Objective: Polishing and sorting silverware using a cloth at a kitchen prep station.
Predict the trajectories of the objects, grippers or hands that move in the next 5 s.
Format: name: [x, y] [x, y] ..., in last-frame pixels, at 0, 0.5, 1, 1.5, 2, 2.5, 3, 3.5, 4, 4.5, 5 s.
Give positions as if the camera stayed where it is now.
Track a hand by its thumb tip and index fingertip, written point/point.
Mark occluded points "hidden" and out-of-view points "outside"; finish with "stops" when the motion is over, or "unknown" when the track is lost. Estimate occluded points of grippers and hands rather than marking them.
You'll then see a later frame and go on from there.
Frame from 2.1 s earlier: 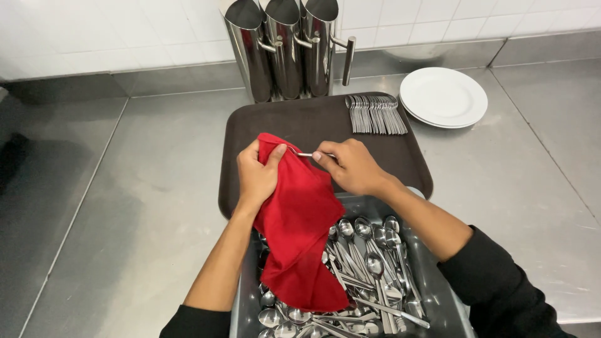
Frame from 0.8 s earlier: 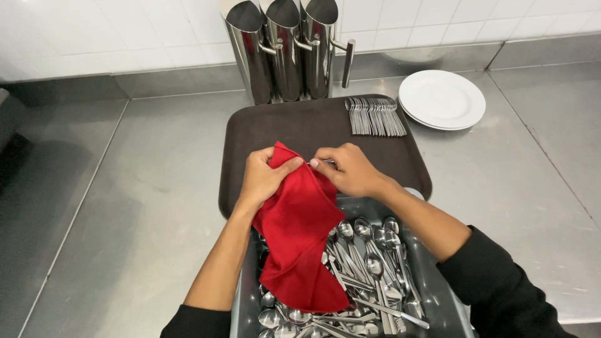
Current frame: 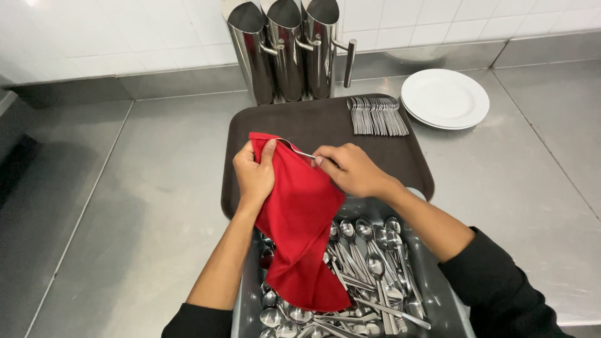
steel spoon: [303, 154] [297, 164] [307, 166] [299, 166] [294, 151] [290, 159] [288, 151] [309, 140] [293, 147] [303, 137] [296, 144]
left hand: [274, 140]/[273, 153] [273, 140]/[271, 154] [281, 145]/[280, 159] [257, 137]/[258, 154] [303, 153]/[296, 164] [293, 150]/[286, 160] [294, 148]/[286, 159] [315, 167]/[307, 168] [313, 162]/[302, 167] [312, 166]/[304, 169] [312, 160]/[303, 164]
right hand: [316, 158]/[317, 168] [317, 175]/[322, 186] [319, 171]/[320, 181] [311, 175]/[320, 186] [303, 181]/[316, 191] [301, 187]/[308, 194] [303, 186]/[300, 194] [309, 179]/[317, 187] [306, 185]/[319, 192] stops

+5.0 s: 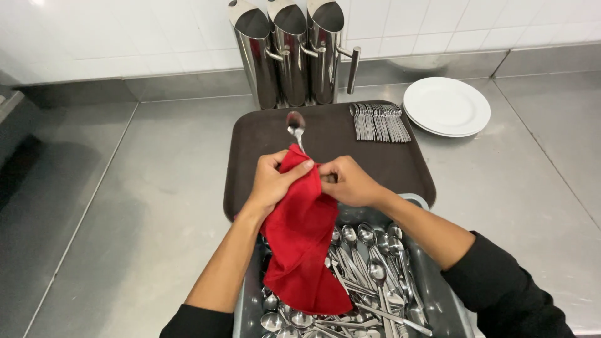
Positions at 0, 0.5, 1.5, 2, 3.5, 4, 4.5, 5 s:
steel spoon: [301, 146] [304, 147] [298, 162] [301, 148] [325, 148] stops
left hand: [317, 163]/[308, 166] [318, 162]/[307, 167] [298, 153]/[291, 162] [315, 164]/[304, 169] [323, 175]/[316, 179] [321, 169]/[312, 176] stops
right hand: [314, 186]/[325, 193] [315, 186]/[326, 193] [315, 193]/[327, 199] [317, 187]/[324, 195] [319, 152]/[314, 152] [315, 155]/[313, 159] [317, 152]/[313, 156] [319, 150]/[316, 155]

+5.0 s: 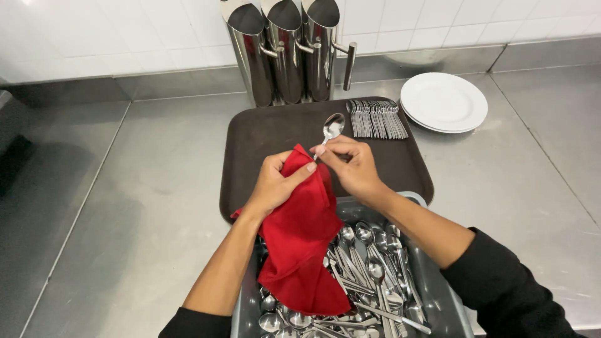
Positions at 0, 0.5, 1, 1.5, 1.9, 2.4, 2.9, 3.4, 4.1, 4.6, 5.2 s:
steel spoon: [322, 146] [324, 143] [320, 149] [332, 138] [332, 136] [328, 138] [329, 136] [339, 127] [347, 116] [350, 117] [351, 118]
left hand: [317, 166]/[307, 174] [317, 167]/[306, 176] [318, 167]/[307, 176] [313, 169]/[306, 177] [311, 166]/[306, 178] [322, 181]/[314, 187] [282, 144]/[279, 157] [285, 145]/[283, 159] [306, 161]/[297, 173] stops
right hand: [315, 149]/[312, 153] [317, 146]/[313, 152] [313, 151]/[310, 156] [331, 135]/[323, 138] [330, 139]/[321, 140] [324, 139]/[316, 137] [325, 139]/[319, 135] [336, 126]/[332, 131] [347, 116]/[351, 119] [350, 116]/[354, 113] [347, 116]/[348, 116]

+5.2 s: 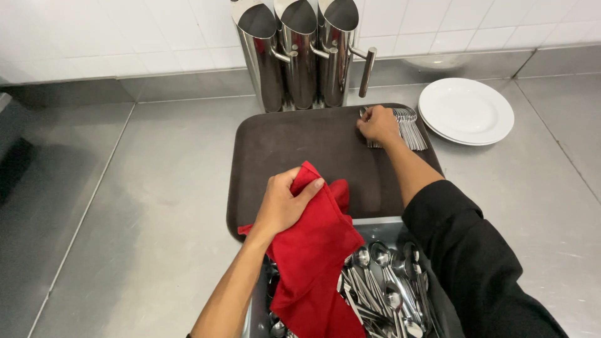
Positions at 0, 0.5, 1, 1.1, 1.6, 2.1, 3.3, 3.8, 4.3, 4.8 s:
red cloth: [313, 251] [311, 249] [312, 247] [312, 248] [313, 250] [312, 252] [314, 263] [314, 258] [315, 257] [313, 253]
steel spoon: [398, 322] [398, 322] [398, 322] [398, 322] [400, 306] [409, 255] [336, 196] [335, 185] [335, 188] [336, 182]
left hand: [322, 180]/[312, 193] [305, 166]/[312, 171] [298, 164]/[299, 184] [298, 164]/[299, 186] [296, 164]/[298, 187] [297, 169]/[296, 193] [327, 197]/[317, 201] [320, 182]/[315, 193] [325, 183]/[326, 189] [315, 178]/[319, 177]
right hand: [361, 122]/[362, 123] [356, 83]/[354, 86] [391, 308]/[412, 302] [395, 326]/[418, 314] [395, 300]/[398, 297] [393, 250]/[394, 247] [339, 197]/[335, 201] [343, 187]/[340, 189] [342, 188]/[339, 191] [344, 183]/[341, 186]

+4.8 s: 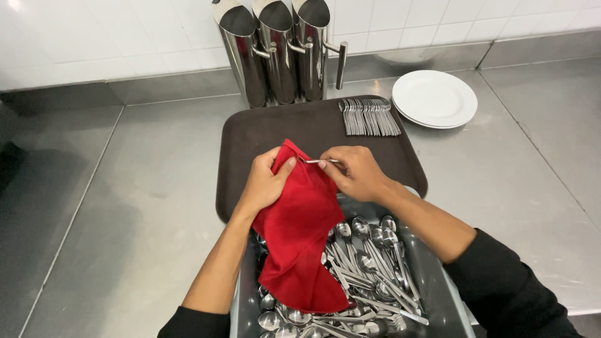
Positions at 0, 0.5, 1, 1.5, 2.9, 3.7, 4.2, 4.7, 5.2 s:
steel spoon: [315, 161] [317, 162] [314, 165] [312, 162] [310, 162] [309, 163] [307, 171] [298, 163] [305, 156]
left hand: [296, 159]/[300, 159] [302, 160]/[300, 171] [302, 163]/[303, 168] [298, 158]/[297, 167] [301, 163]/[296, 166] [285, 150]/[278, 158] [304, 162]/[300, 168] [302, 157]/[296, 165] [316, 169]/[308, 173]
right hand: [322, 161]/[319, 165] [323, 162]/[322, 167] [321, 166]/[322, 169] [320, 162]/[329, 170] [320, 160]/[332, 175] [319, 166]/[334, 181] [309, 195]/[322, 206] [305, 198]/[310, 209] [314, 197]/[323, 204]

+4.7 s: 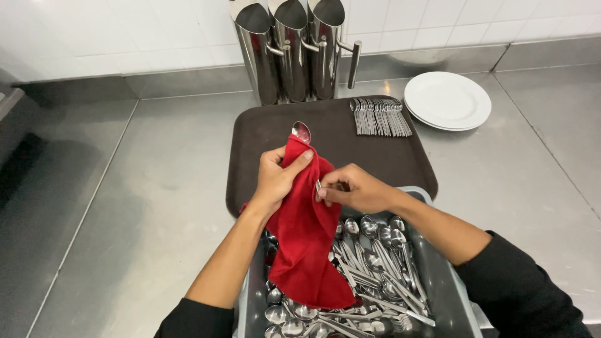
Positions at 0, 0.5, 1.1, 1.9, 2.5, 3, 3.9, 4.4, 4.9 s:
steel spoon: [311, 159] [318, 152] [313, 158] [320, 165] [312, 161] [317, 157] [315, 159] [315, 151] [316, 142]
left hand: [314, 153]/[308, 161] [328, 166]/[321, 169] [316, 154]/[307, 162] [315, 160]/[309, 164] [313, 152]/[306, 158] [323, 163]/[313, 172] [312, 158]/[306, 168] [327, 165]/[319, 165] [325, 160]/[317, 165]
right hand: [317, 194]/[321, 204] [325, 193]/[334, 201] [318, 193]/[330, 201] [325, 205]/[335, 206] [325, 196]/[336, 200] [335, 194]/[346, 194] [332, 197]/[344, 199] [333, 193]/[343, 198] [330, 181]/[333, 193]

